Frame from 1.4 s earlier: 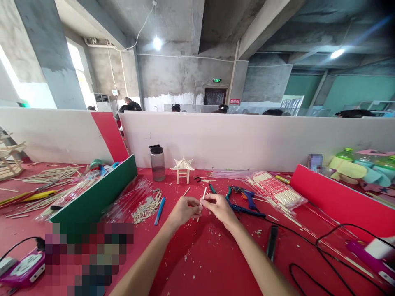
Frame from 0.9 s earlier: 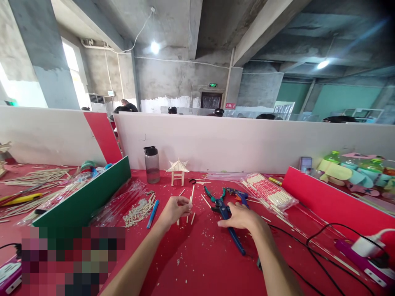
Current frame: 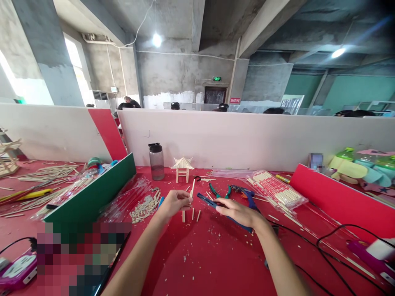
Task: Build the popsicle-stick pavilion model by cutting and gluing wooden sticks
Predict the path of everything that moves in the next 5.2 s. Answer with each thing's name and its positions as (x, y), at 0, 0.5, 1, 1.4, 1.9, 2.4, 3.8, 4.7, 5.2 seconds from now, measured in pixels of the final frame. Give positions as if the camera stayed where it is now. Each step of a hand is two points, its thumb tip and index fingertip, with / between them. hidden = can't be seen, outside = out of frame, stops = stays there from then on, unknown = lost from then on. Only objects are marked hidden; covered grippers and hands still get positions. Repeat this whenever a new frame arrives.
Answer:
blue-handled cutters: (216, 206) (211, 207) (209, 206) (208, 207) (207, 207) (207, 207) (203, 208) (194, 204) (193, 202)
wooden stick piece: (192, 192) (195, 198) (195, 199) (195, 200) (195, 200) (196, 199) (192, 200) (190, 193) (190, 192)
left hand: (196, 199)/(192, 200) (198, 207)/(194, 208) (198, 209)/(194, 210) (197, 210)/(193, 211) (197, 211)/(193, 211) (196, 211)/(193, 211) (188, 208)/(189, 212) (180, 198)/(182, 201) (181, 196)/(181, 201)
right hand: (217, 207)/(212, 201) (212, 208)/(207, 210) (211, 208)/(207, 211) (210, 208)/(210, 216) (209, 209)/(211, 218) (209, 208)/(212, 218) (203, 207)/(209, 220) (195, 204)/(198, 215) (195, 203)/(197, 213)

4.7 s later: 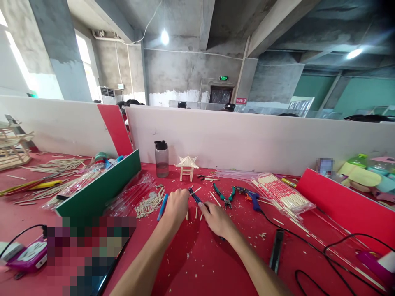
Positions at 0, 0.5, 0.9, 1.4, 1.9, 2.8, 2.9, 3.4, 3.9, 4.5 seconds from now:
blue-handled cutters: (199, 202) (198, 201) (198, 200) (198, 200) (199, 197) (200, 196) (200, 196) (198, 198) (216, 190) (233, 208)
left hand: (184, 196)/(186, 200) (185, 194)/(186, 199) (184, 195)/(186, 199) (184, 195)/(186, 198) (185, 194)/(188, 196) (185, 192)/(188, 194) (186, 192)/(188, 194) (184, 194)/(187, 195) (193, 194)/(191, 196) (202, 197)/(198, 199)
right hand: (200, 203)/(202, 214) (200, 201)/(201, 212) (199, 202)/(201, 212) (200, 202)/(201, 215) (202, 201)/(203, 212) (204, 200)/(204, 208) (204, 200)/(204, 208) (203, 201)/(202, 212) (218, 194)/(220, 203) (234, 200)/(233, 196)

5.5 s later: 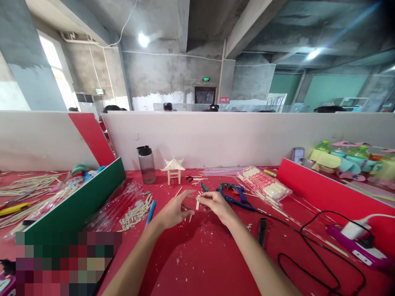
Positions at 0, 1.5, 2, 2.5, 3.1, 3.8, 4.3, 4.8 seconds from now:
wooden stick piece: (197, 204) (196, 217) (194, 220) (194, 216) stops
left hand: (195, 211)/(196, 194) (185, 220)/(191, 210) (188, 222)/(195, 211) (189, 223)/(195, 208) (185, 222)/(190, 211) (187, 223)/(192, 211) (189, 224)/(192, 210) (176, 216)/(178, 208)
right hand: (197, 198)/(197, 201) (195, 212)/(195, 209) (194, 214)/(193, 214) (194, 224)/(193, 211) (190, 223)/(191, 214) (195, 223)/(193, 214) (191, 222)/(193, 216) (190, 224)/(191, 212)

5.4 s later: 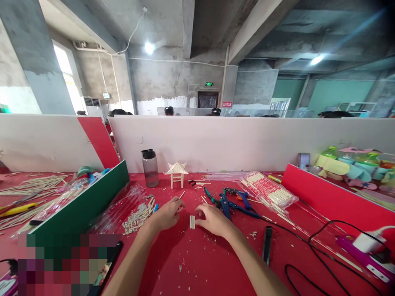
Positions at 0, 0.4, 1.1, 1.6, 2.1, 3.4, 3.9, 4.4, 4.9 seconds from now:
short thick wooden stick piece: hidden hidden hidden (188, 213) (188, 214) hidden (190, 202) stops
medium wooden stick: (204, 201) (204, 201) (204, 201) (201, 203) (199, 206) (203, 196) (204, 195) (204, 195) (202, 197)
left hand: (174, 215)/(184, 210) (178, 216)/(182, 213) (192, 230)/(195, 216) (189, 221)/(193, 208) (189, 220)/(193, 208) (187, 201)/(192, 203) (192, 201)/(193, 203) (194, 201)/(194, 205) (190, 208)/(193, 208)
right hand: (197, 221)/(196, 214) (216, 195)/(214, 196) (208, 213)/(205, 211) (203, 211)/(204, 211) (208, 210)/(205, 208) (198, 199)/(198, 199) (200, 198)/(201, 196) (200, 199)/(201, 196) (198, 202)/(199, 197)

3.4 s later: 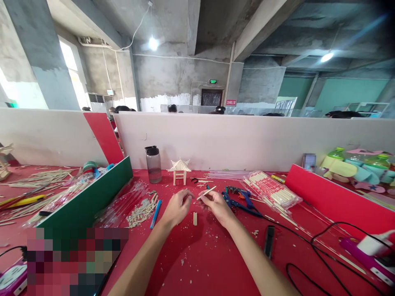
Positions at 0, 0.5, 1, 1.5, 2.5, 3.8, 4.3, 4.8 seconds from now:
short thick wooden stick piece: hidden (193, 198) (193, 198) (192, 201) (180, 219) stops
medium wooden stick: (207, 192) (208, 191) (207, 191) (206, 194) (203, 197) (200, 200) (198, 196) hidden
left hand: (190, 197)/(194, 199) (194, 198)/(195, 199) (197, 198)/(196, 201) (193, 204)/(196, 204) (188, 194)/(187, 198) (190, 197)/(186, 202) (196, 204)/(194, 211) (148, 205)/(146, 203)
right hand: (200, 196)/(201, 196) (202, 194)/(203, 193) (203, 195)/(204, 193) (200, 199)/(202, 194) (196, 203)/(198, 197) (196, 206)/(197, 201) (195, 200)/(196, 202) (197, 199)/(197, 198)

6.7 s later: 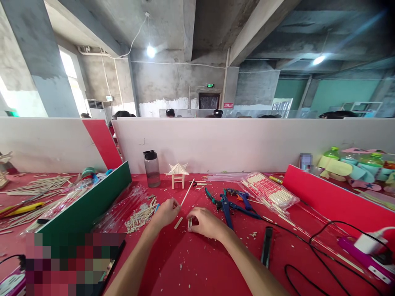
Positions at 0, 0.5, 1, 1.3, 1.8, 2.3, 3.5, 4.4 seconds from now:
long wooden stick: (186, 196) (187, 190) (195, 190) (201, 192) (203, 188) (203, 187) (205, 183) (206, 183)
left hand: (179, 206)/(178, 210) (185, 200)/(183, 205) (193, 205)/(190, 210) (190, 202)/(192, 207) (195, 191)/(195, 191) (196, 199)/(199, 198) (199, 206)/(204, 199) (199, 207)/(204, 199)
right hand: (189, 230)/(187, 223) (192, 228)/(187, 217) (191, 205)/(190, 206) (196, 199)/(196, 200) (196, 200)/(198, 194) (198, 198)/(196, 197) (202, 195)/(202, 192) (203, 195)/(203, 193)

